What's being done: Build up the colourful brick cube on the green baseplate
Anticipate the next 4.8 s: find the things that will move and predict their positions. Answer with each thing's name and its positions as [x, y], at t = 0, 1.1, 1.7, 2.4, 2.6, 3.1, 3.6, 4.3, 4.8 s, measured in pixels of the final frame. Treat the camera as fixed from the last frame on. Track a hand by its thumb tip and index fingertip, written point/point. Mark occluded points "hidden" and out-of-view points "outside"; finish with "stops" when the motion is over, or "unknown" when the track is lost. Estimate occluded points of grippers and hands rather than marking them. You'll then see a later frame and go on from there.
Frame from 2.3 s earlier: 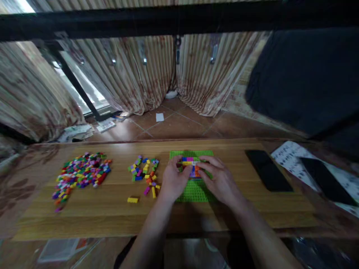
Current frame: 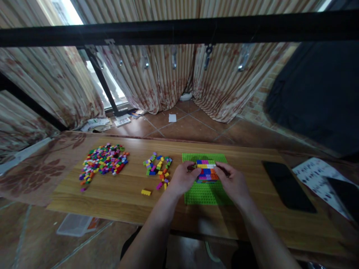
small dark brick: hidden hidden hidden hidden hidden hidden hidden [169, 168] [186, 171]
left hand: [201, 169]/[199, 167] [135, 150]/[136, 149] [140, 152]/[140, 149] [147, 151]/[148, 149] [142, 151]/[142, 149] [147, 172]/[152, 171] [157, 175]/[159, 171] [171, 171]/[171, 172] [188, 170]/[183, 179]
right hand: [215, 167]/[213, 164] [173, 188]/[168, 189] [171, 185]/[170, 189] [176, 182]/[169, 181] [178, 183]/[172, 182] [172, 182]/[168, 182] [175, 181]/[171, 181] [180, 179]/[176, 171] [188, 175]/[185, 169]

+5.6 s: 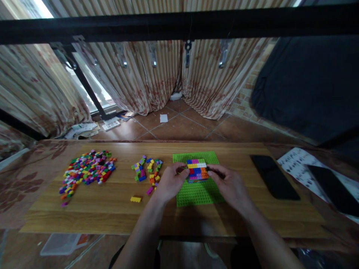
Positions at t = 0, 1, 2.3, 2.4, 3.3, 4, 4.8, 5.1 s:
left hand: [191, 171]/[192, 171] [190, 170]/[191, 170] [184, 177]/[193, 172] [185, 179]/[195, 171] [187, 179]/[197, 167] [144, 159]/[142, 156] [128, 158]/[128, 154] [126, 159]/[126, 155]
right hand: [210, 171]/[205, 167] [206, 169]/[206, 166] [209, 165]/[209, 167] [206, 167]/[205, 168] [204, 164]/[205, 164] [223, 158]/[216, 162] [163, 199]/[150, 197] [158, 196]/[150, 196]

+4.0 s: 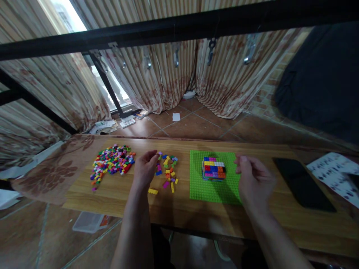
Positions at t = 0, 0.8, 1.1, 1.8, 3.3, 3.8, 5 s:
long yellow brick: [153, 191] [153, 191] [153, 191] [150, 191] [228, 167] [221, 171] [223, 172]
long yellow brick: [172, 188] [172, 188] [170, 190] hidden [201, 169] [202, 171] hidden
left hand: [163, 154]/[160, 152] [148, 152]/[147, 149] [146, 153]/[146, 149] [143, 152]/[142, 149] [204, 164]/[201, 162] [203, 166]/[204, 166] [215, 167]/[203, 163]
right hand: [243, 157]/[235, 161] [179, 193]/[166, 190] [174, 190]/[166, 189] [155, 192]/[152, 194] [232, 169]/[227, 167] [226, 173]/[223, 174] [226, 167]/[225, 170]

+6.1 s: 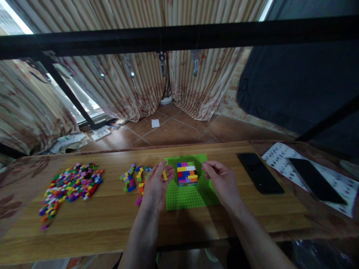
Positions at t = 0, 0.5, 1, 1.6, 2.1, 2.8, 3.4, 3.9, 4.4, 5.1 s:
long yellow brick: [165, 176] [176, 173] [196, 175] [191, 179] [193, 179] [194, 181] [191, 182] [194, 181] stops
left hand: [164, 161]/[167, 164] [160, 164]/[178, 160] [169, 171]/[167, 169] [185, 178]/[180, 172] [189, 177]/[180, 170] [189, 177]/[178, 169] [184, 178]/[179, 169] [186, 177]/[179, 169] [186, 181]/[182, 172] [131, 187]/[135, 188]
right hand: [203, 163]/[202, 167] [176, 179]/[172, 176] [201, 175]/[196, 176] [195, 179]/[193, 182] [195, 179]/[196, 181] [196, 177]/[198, 177] [193, 176]/[195, 174] [192, 175]/[194, 170] [197, 165]/[195, 169] [200, 162]/[200, 161]

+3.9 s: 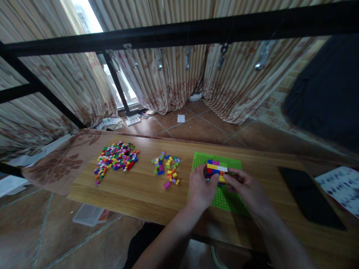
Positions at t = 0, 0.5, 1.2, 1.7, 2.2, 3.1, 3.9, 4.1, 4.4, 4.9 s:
orange brick: hidden [169, 176] [169, 176] [169, 176] [169, 177] [180, 171] [215, 178] [216, 176] [218, 177] [220, 177]
left hand: [215, 174]/[208, 166] [214, 178]/[210, 169] [161, 170]/[164, 172] [159, 176]/[162, 173] [167, 181]/[169, 178] [182, 171]/[180, 178] [201, 173]/[199, 178] [206, 176]/[204, 172] [211, 177]/[206, 168] [213, 176]/[207, 168]
right hand: [222, 174]/[223, 170] [231, 166]/[224, 169] [234, 164]/[231, 163] [233, 163]/[229, 163] [233, 163]/[230, 164] [224, 171]/[219, 165] [215, 180]/[212, 178] [216, 179]/[214, 177] [219, 179]/[216, 177] [220, 179]/[217, 173]

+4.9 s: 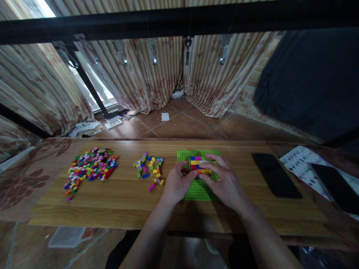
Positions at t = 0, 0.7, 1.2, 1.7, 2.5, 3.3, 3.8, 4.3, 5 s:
left hand: [196, 171]/[190, 164] [194, 168]/[188, 164] [196, 168]/[189, 164] [198, 170]/[190, 164] [199, 171]/[193, 168] [196, 168]/[192, 166] [191, 170]/[189, 162] [172, 164]/[175, 163] [149, 188]/[147, 190]
right hand: [202, 174]/[199, 168] [212, 160]/[208, 157] [204, 162]/[209, 154] [203, 166]/[209, 154] [203, 167]/[205, 155] [209, 160]/[209, 154] [206, 163]/[204, 159] [204, 163]/[207, 156] [172, 184]/[166, 182]

